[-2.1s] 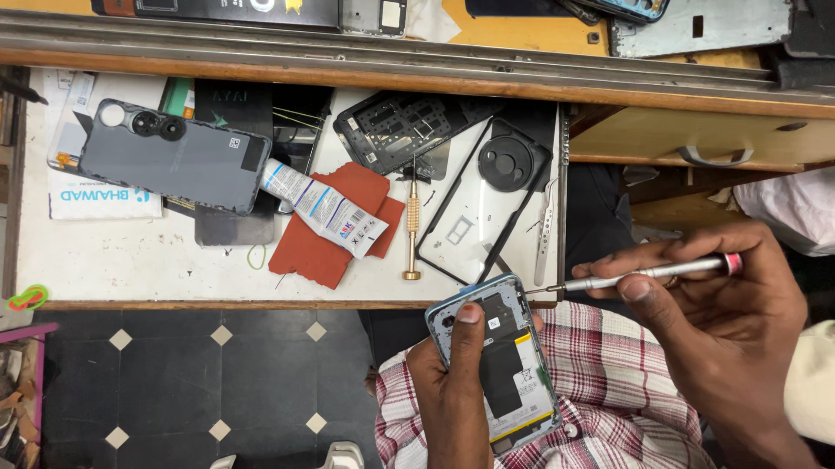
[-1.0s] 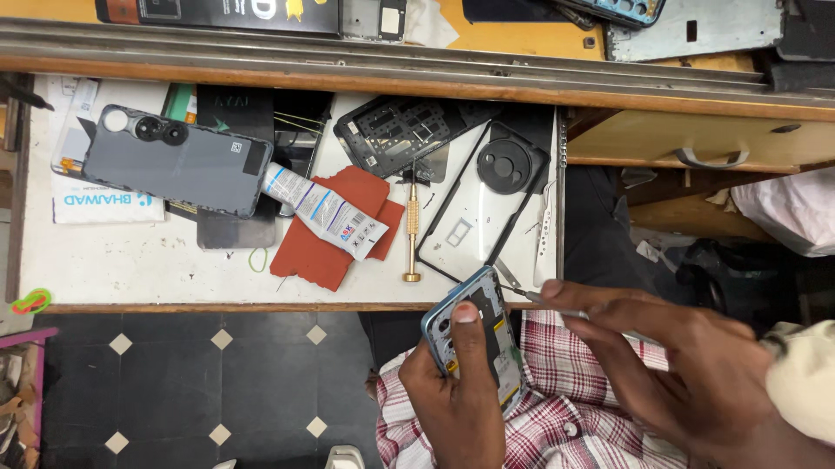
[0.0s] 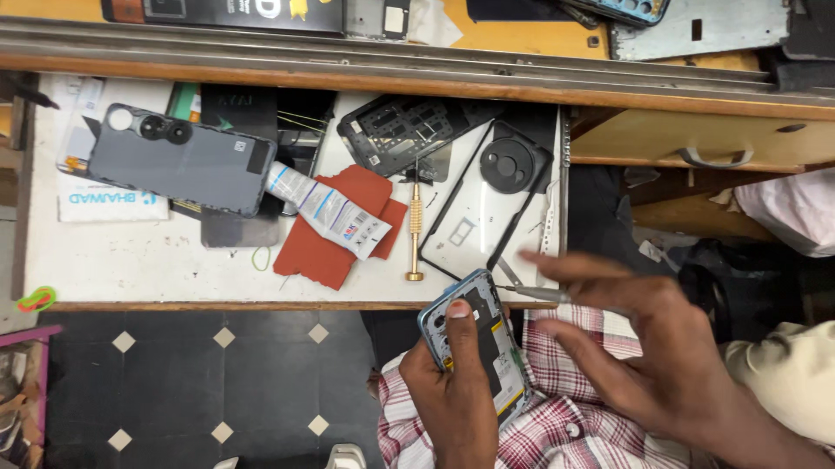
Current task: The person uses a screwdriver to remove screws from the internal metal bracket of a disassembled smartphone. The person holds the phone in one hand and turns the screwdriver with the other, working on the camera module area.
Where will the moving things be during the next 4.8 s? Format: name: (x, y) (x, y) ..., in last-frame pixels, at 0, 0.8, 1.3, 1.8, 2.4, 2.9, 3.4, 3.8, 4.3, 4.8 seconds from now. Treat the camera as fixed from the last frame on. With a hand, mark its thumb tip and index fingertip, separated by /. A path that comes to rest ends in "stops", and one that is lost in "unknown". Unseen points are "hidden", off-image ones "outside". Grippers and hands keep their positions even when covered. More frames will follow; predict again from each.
opened blue smartphone with exposed battery: (480, 352) (474, 354) (491, 350) (496, 348) (493, 340) (498, 344) (504, 348) (504, 354) (495, 344) (569, 342)
silver screwdriver with red cap: (568, 297) (573, 296) (591, 310) (581, 313) (560, 314) (549, 306) (539, 306) (729, 272) (606, 356) (683, 297)
left hand: (458, 306)/(488, 317) (446, 306)/(481, 316) (468, 300)/(496, 336) (476, 302)/(503, 343) (481, 304)/(508, 320) (490, 304)/(512, 320) (487, 302)/(510, 313) (469, 294)/(509, 296) (379, 315)/(469, 267) (349, 359)/(474, 341)
right hand: (541, 328)/(558, 310) (545, 298)/(598, 292) (576, 312)/(620, 310) (564, 318)/(606, 312) (515, 307)/(578, 282) (536, 349)/(565, 312) (545, 321)/(566, 305) (705, 237)/(713, 228) (561, 390)/(584, 367) (631, 307)/(637, 260)

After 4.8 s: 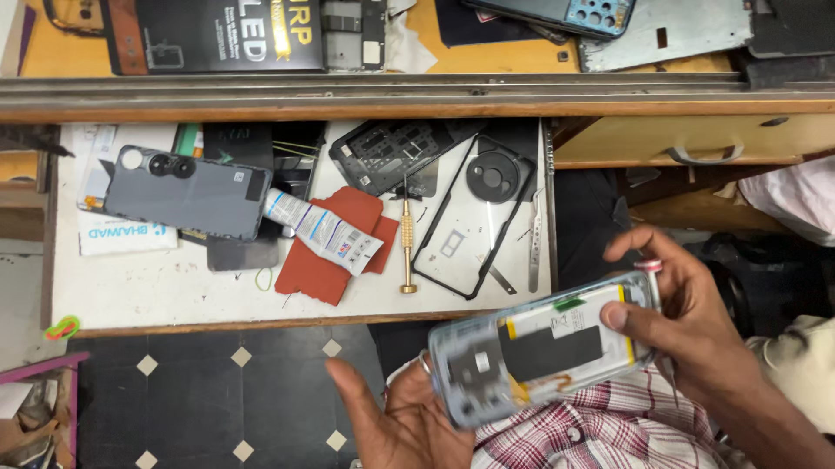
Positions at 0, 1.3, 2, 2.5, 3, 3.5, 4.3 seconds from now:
opened blue smartphone with exposed battery: (544, 348) (452, 394) (431, 390) (458, 372) (462, 372) stops
silver screwdriver with red cap: (655, 297) (533, 239) (487, 263) (561, 270) (579, 273) stops
left hand: (335, 375)/(451, 351) (361, 365)/(454, 316) (342, 360)/(416, 315) (374, 332)/(451, 300) (378, 337)/(456, 296) stops
right hand: (605, 310)/(611, 264) (531, 237)/(555, 223) (484, 266)/(501, 256) (569, 270)/(604, 248) (582, 269)/(617, 247) (578, 268)/(614, 245) (581, 263)/(614, 240)

